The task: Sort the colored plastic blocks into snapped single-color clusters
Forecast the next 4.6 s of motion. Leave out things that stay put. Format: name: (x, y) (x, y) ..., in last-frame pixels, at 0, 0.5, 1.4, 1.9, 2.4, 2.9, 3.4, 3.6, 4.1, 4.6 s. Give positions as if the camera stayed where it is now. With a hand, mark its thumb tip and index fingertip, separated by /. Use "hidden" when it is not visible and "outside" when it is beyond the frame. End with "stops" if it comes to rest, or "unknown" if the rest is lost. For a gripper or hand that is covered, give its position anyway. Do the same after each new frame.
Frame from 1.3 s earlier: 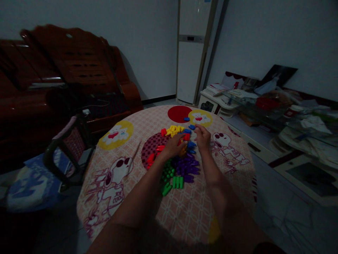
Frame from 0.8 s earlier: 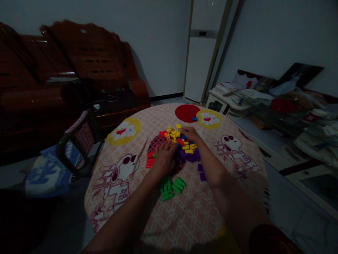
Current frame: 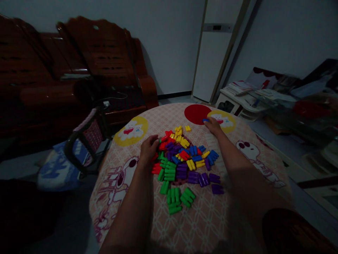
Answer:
blue plastic block: (205, 121) (205, 149) hidden hidden hidden hidden hidden hidden hidden hidden
yellow plastic block: hidden hidden hidden hidden hidden (201, 145) (213, 141) (216, 139) stops
yellow plastic block: hidden hidden hidden hidden hidden (188, 164) (188, 164) (188, 164) (188, 164) (192, 157)
left hand: (158, 140)/(158, 136) (158, 141)/(158, 137) (181, 161)/(180, 145) (181, 143)/(183, 139) (183, 143)/(186, 139) (174, 138)/(176, 134) (164, 136)/(167, 133) (172, 137)/(174, 134) (186, 150)/(188, 148) (193, 159)/(192, 157)
right hand: (203, 122)/(203, 119) (207, 148)/(205, 149) (215, 142)/(210, 140) (195, 150)/(193, 147) (185, 161)/(182, 157) (207, 147)/(202, 144) (212, 144)/(211, 137) (216, 142)/(215, 134) (221, 139)/(220, 134) (212, 141)/(209, 141)

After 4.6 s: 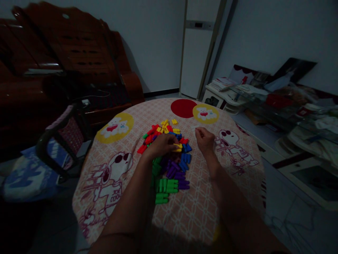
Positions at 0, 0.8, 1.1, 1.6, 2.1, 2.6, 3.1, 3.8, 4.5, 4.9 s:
yellow plastic block: (178, 147) (182, 134) (204, 126) (206, 130) stops
yellow plastic block: hidden hidden hidden hidden hidden (167, 123) (193, 127) (200, 131) stops
green plastic block: (162, 198) (162, 198) (162, 198) (162, 198) (162, 198) (162, 198) (162, 198) (162, 198) (157, 196) (146, 188)
green plastic block: (172, 186) (172, 186) (172, 186) (172, 186) (172, 186) (172, 186) (172, 186) (172, 186) (171, 184) (161, 177)
left hand: (179, 149)/(178, 147) (181, 141)/(181, 139) (179, 139)/(181, 137) (180, 140)/(182, 139) (172, 135)/(174, 134) (167, 123)/(167, 122) (189, 123)/(189, 122) (203, 136)/(201, 131) (200, 171)/(202, 169) (176, 156)/(179, 155)
right hand: (196, 131)/(194, 132) (181, 138)/(179, 131) (204, 130)/(203, 121) (207, 133)/(205, 127) (209, 133)/(207, 126) stops

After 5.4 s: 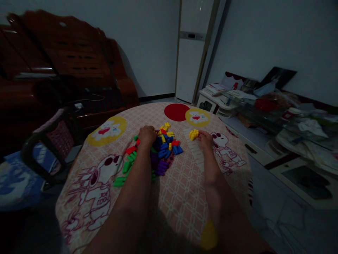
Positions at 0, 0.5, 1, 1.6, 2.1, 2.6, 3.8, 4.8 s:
yellow plastic block: (155, 132) (155, 133) (174, 128) (189, 136) (189, 137) stops
left hand: (155, 131)/(153, 130) (154, 135)/(152, 134) (173, 132)/(172, 128) (193, 143)/(189, 134) (190, 144)/(187, 135) (191, 143)/(188, 136) (154, 132)/(157, 128) (164, 135)/(161, 131)

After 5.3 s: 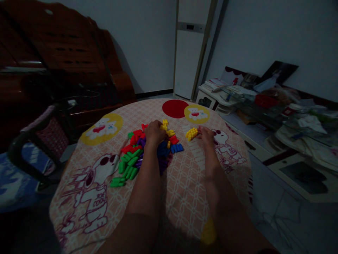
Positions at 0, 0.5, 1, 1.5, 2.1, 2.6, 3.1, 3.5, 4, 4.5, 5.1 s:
yellow plastic block: (162, 128) (194, 131) (196, 132) (203, 130) (198, 132) stops
yellow plastic block: (171, 133) (171, 133) (171, 133) (171, 133) (171, 132) (172, 133) (188, 129) (195, 132) (198, 137) stops
left hand: (163, 131)/(162, 126) (195, 134)/(195, 130) (198, 136)/(197, 132) (186, 130)/(189, 121) (171, 135)/(169, 131) (171, 135)/(168, 131) (188, 134)/(186, 129) (194, 136)/(192, 134) (183, 130)/(185, 129) (174, 128)/(176, 127) (159, 124)/(159, 119)
right hand: (202, 126)/(198, 128) (199, 130)/(197, 130) (198, 134)/(195, 130) (201, 132)/(201, 127) (196, 136)/(196, 130) (204, 135)/(203, 126) (199, 128)/(198, 127) (199, 133)/(197, 130) (201, 138)/(200, 137) (203, 139)/(204, 137) (205, 136)/(206, 135)

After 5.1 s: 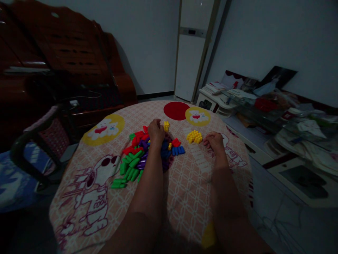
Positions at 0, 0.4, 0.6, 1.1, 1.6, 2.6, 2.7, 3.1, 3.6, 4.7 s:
yellow plastic block: (166, 126) (169, 126) (169, 131) (191, 134) (194, 134) (198, 142) stops
yellow plastic block: (153, 142) (153, 142) (153, 142) (153, 142) (153, 142) (153, 142) (153, 142) (153, 142) (154, 142) (173, 131)
left hand: (161, 126)/(161, 120) (167, 130)/(169, 125) (167, 134)/(170, 130) (189, 129)/(192, 125) (195, 129)/(197, 124) (155, 125)/(156, 122) (155, 125)/(156, 122) (153, 126)/(154, 123) (152, 144)/(153, 140) (169, 131)/(174, 126)
right hand: (206, 139)/(206, 137) (205, 138)/(205, 137) (205, 137)/(205, 136) (197, 133)/(194, 130) (196, 131)/(193, 133) (199, 144)/(201, 141) (198, 146)/(202, 143) (195, 147)/(201, 147) (196, 139)/(203, 145) (201, 133)/(202, 137)

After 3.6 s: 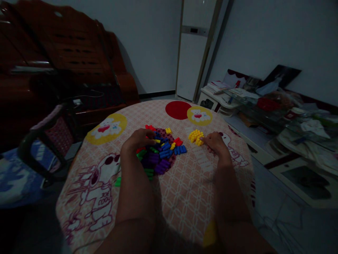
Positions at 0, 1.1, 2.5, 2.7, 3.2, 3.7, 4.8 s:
yellow plastic block: (157, 141) (175, 131) (192, 157) (191, 156) (187, 138) (185, 135) (191, 133)
left hand: (154, 143)/(155, 139) (171, 130)/(176, 125) (191, 151)/(196, 144) (189, 150)/(195, 145) (183, 137)/(185, 133) (181, 133)/(184, 130) (187, 135)/(190, 127)
right hand: (198, 138)/(205, 144) (203, 132)/(204, 136) (202, 144)/(202, 146) (203, 145)/(203, 146) (204, 136)/(204, 137) (209, 135)/(208, 136) (206, 135)/(205, 137)

